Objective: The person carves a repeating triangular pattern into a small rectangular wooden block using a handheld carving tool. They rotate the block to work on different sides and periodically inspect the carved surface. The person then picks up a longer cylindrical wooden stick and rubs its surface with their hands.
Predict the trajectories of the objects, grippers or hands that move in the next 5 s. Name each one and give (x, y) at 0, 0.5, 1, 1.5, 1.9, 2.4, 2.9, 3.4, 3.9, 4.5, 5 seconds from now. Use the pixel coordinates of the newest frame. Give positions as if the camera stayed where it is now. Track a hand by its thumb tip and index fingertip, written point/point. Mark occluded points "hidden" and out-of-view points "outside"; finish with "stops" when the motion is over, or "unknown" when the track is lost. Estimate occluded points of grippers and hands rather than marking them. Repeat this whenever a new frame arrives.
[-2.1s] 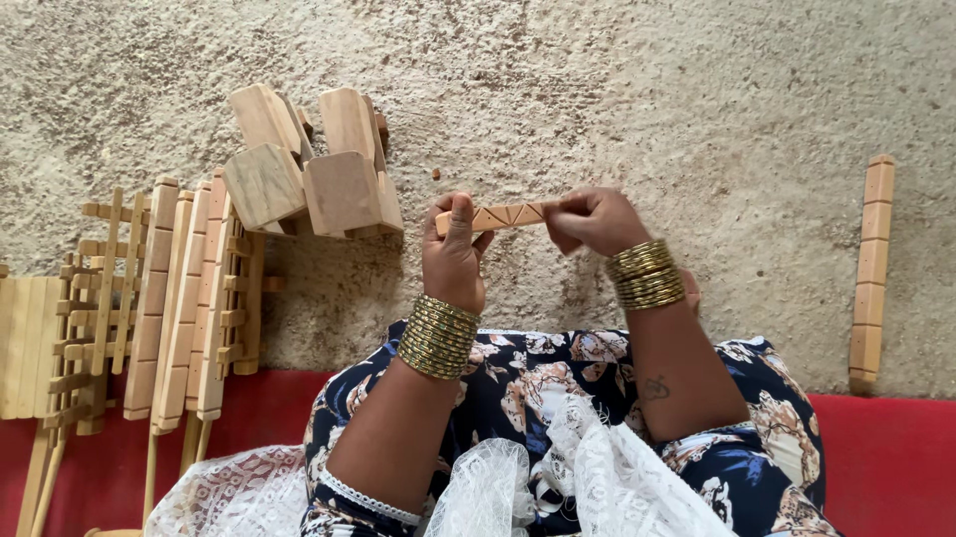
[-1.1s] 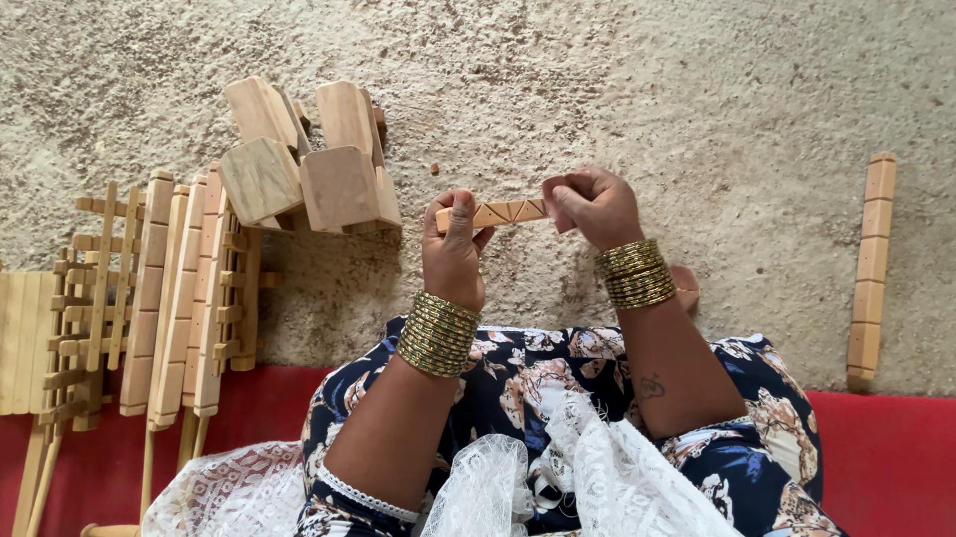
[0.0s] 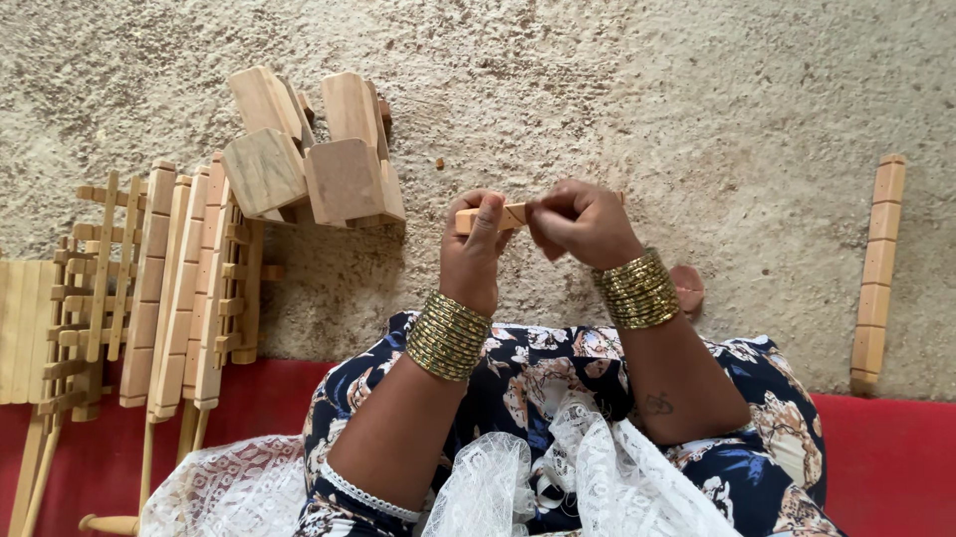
small piece of sandpaper: (530, 213) (605, 198) (599, 197) (615, 193) (604, 198) (605, 199) (624, 187) (619, 194) (483, 202) (588, 185) (583, 184)
left hand: (489, 198)/(492, 200) (470, 192)/(484, 200) (453, 194)/(479, 199) (454, 196)/(480, 199) (454, 195)/(480, 199) (454, 195)/(478, 200) (457, 194)/(477, 199) (455, 194)/(479, 198) (446, 189)/(498, 194) (454, 200)/(467, 176) (455, 198)/(467, 162)
right hand: (539, 213)/(536, 218) (610, 189)/(608, 188) (601, 194)/(603, 193) (622, 188)/(627, 183) (608, 199)/(606, 200) (604, 201)/(603, 207) (626, 185)/(630, 179) (633, 198)/(623, 192) (492, 235)/(488, 207) (596, 207)/(590, 172) (481, 228)/(465, 191)

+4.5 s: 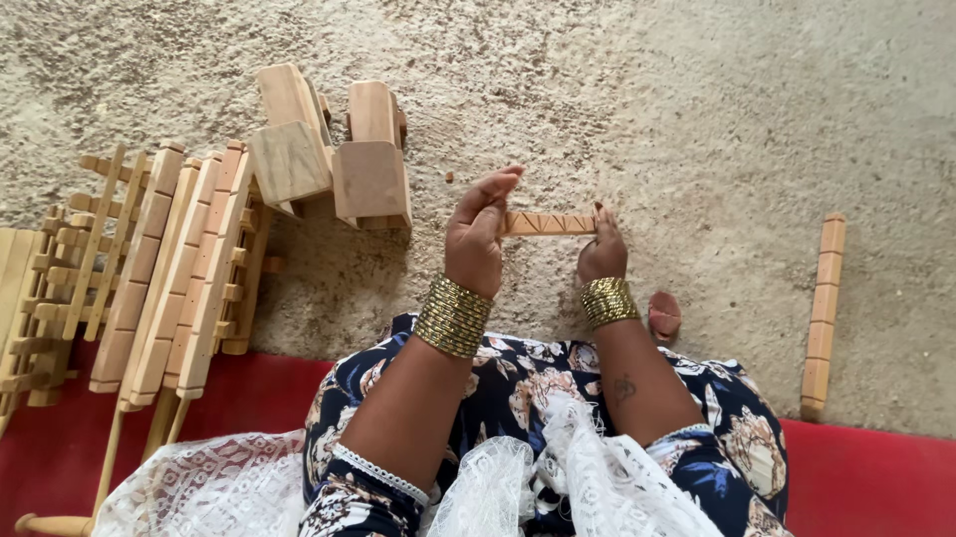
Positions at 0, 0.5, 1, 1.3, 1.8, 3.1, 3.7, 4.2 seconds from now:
carved wooden stick: (551, 224) (556, 222) (574, 227) (578, 220) (560, 218) (558, 221) (547, 218) (557, 219)
small piece of sandpaper: (597, 207) (594, 205) (591, 202) hidden hidden hidden (585, 210) (575, 204)
left hand: (495, 202)/(513, 181) (498, 200)/(513, 169) (557, 250)/(560, 192) (563, 236)/(559, 218) (519, 204)/(531, 204) (507, 214)/(516, 213) (500, 201)/(511, 197) (510, 204)/(520, 199)
right hand: (604, 228)/(600, 196) (517, 230)/(508, 194) (599, 231)/(597, 203) (602, 232)/(593, 206) (604, 231)/(595, 202) (533, 262)/(525, 220) (593, 210)/(580, 199) (576, 205)/(573, 201)

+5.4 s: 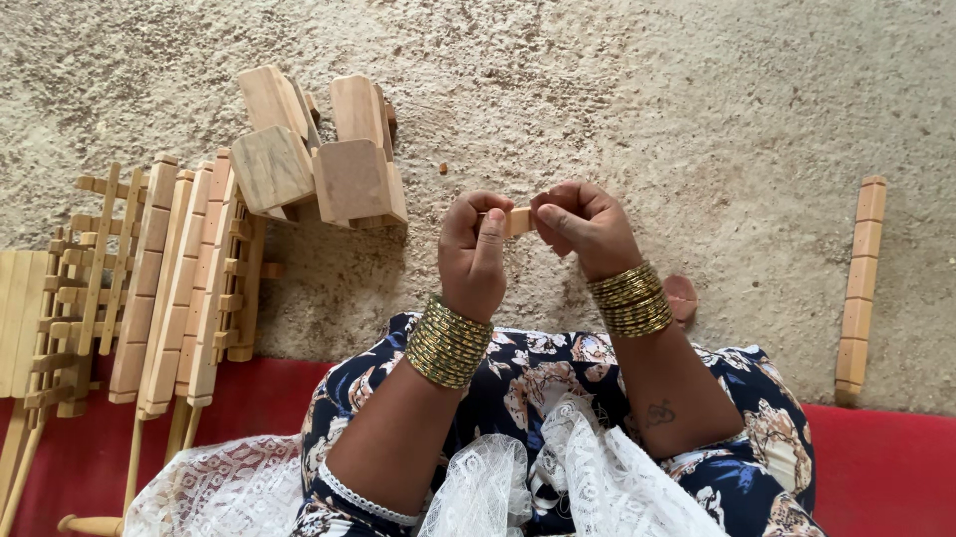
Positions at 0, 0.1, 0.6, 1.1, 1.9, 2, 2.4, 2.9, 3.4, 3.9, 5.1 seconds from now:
small piece of sandpaper: (538, 206) (535, 206) (535, 209) (536, 232) (558, 214) (564, 210) (562, 200) (561, 233) (564, 212) (534, 214) (582, 221)
left hand: (496, 211)/(506, 208) (494, 210)/(506, 206) (496, 213)/(506, 208) (497, 213)/(505, 207) (491, 210)/(501, 204) (492, 211)/(501, 206) (494, 212)/(504, 207) (494, 213)/(504, 206) (494, 212)/(503, 206) (489, 211)/(498, 205) (474, 202)/(470, 189)
right hand: (549, 208)/(548, 199) (544, 209)/(539, 205) (543, 209)/(539, 214) (543, 238)/(542, 243) (561, 221)/(560, 224) (567, 214)/(566, 216) (566, 200)/(563, 202) (568, 234)/(568, 239) (568, 217)/(565, 222) (542, 218)/(538, 223) (586, 224)/(583, 225)

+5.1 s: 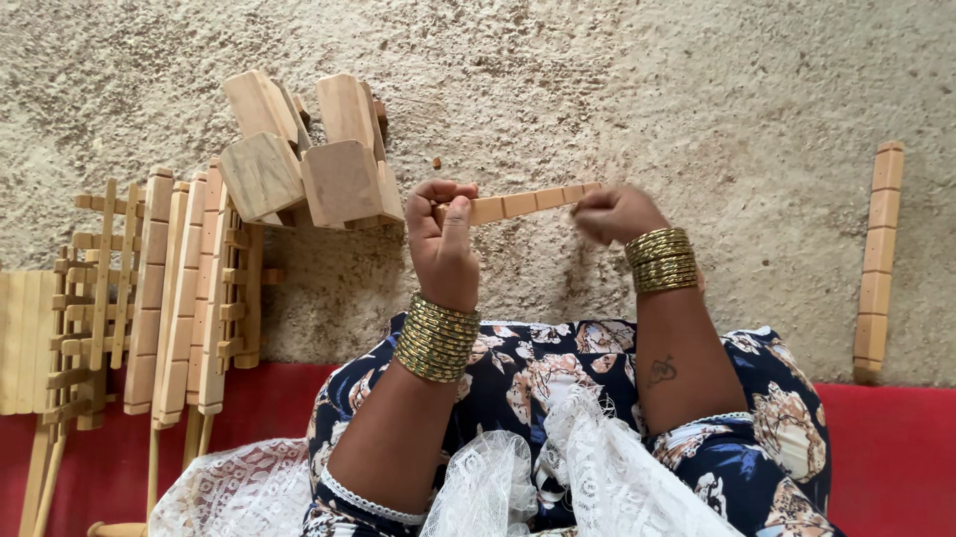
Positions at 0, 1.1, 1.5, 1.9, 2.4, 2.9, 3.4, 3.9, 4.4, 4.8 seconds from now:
carved wooden stick: (520, 204) (524, 207) (524, 205) (524, 198) (519, 195) (508, 200) (528, 200) (554, 212) stops
small piece of sandpaper: (577, 210) (613, 189) (609, 191) (573, 186) (584, 192) (595, 198) (607, 204) (571, 186) hidden hidden
left hand: (458, 201)/(452, 188) (471, 211)/(467, 193) (469, 204)/(468, 190) (450, 200)/(454, 183) (423, 191)/(422, 175) (421, 197)/(412, 177) (497, 210)/(486, 182) (503, 209)/(493, 196) (455, 191)/(470, 185) (466, 188)/(495, 182)
right hand: (581, 213)/(578, 215) (614, 185)/(617, 181) (607, 189)/(610, 183) (582, 179)/(568, 168) (499, 219)/(479, 184) (585, 214)/(569, 177) (626, 213)/(617, 179) (580, 223)/(566, 187) (609, 226)/(591, 195) (603, 218)/(591, 188)

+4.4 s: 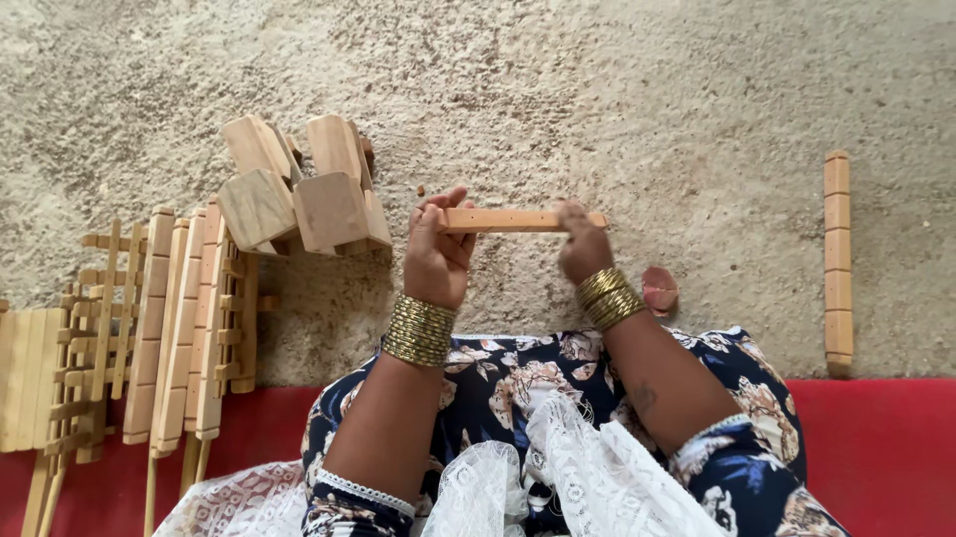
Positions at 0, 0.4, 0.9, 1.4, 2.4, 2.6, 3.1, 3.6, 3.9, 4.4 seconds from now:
small piece of sandpaper: hidden hidden hidden hidden hidden hidden (480, 214) (548, 196) (469, 216) hidden
left hand: (430, 208)/(443, 202) (438, 204)/(464, 198) (423, 206)/(448, 197) (458, 209)/(484, 196) (432, 211)/(452, 194) (409, 205)/(437, 193) (434, 202)/(454, 213) (420, 203)/(456, 204) (424, 203)/(455, 190) (407, 203)/(436, 193)
right hand: (577, 237)/(559, 210) (571, 230)/(558, 204) (557, 232)/(542, 207) (498, 251)/(475, 219) (514, 231)/(493, 210) (557, 221)/(544, 196) (506, 240)/(480, 213) (562, 226)/(550, 186) (490, 243)/(470, 216) (584, 231)/(573, 203)

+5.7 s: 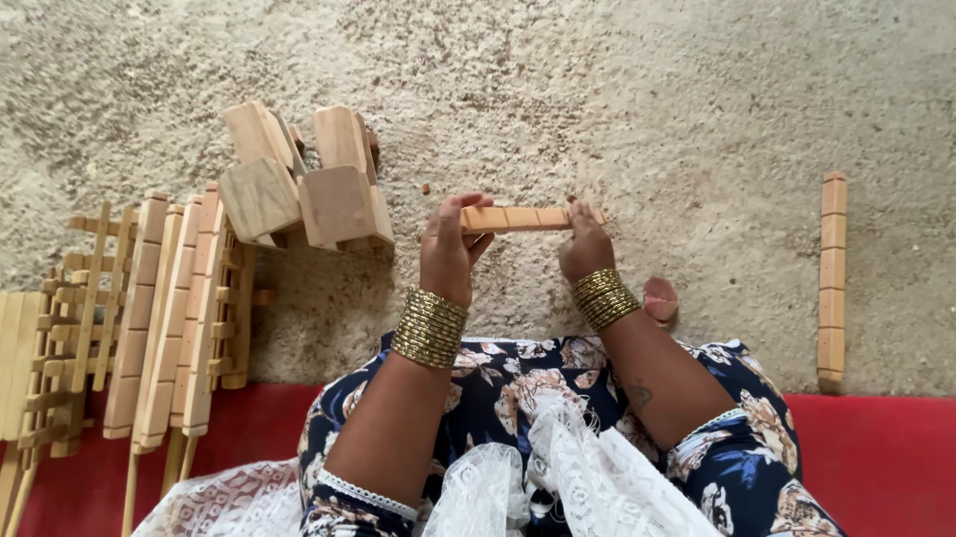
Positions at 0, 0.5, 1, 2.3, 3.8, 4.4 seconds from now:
small piece of sandpaper: (572, 201) (511, 204) hidden (498, 214) (583, 206) (536, 208)
left hand: (451, 200)/(476, 197) (477, 214)/(487, 195) (491, 216)/(502, 204) (474, 210)/(486, 189) (484, 209)/(493, 187) (466, 206)/(485, 196)
right hand: (579, 229)/(574, 195) (533, 231)/(503, 209) (568, 211)/(560, 203) (523, 255)/(501, 224) (591, 236)/(577, 217) (551, 239)/(533, 209)

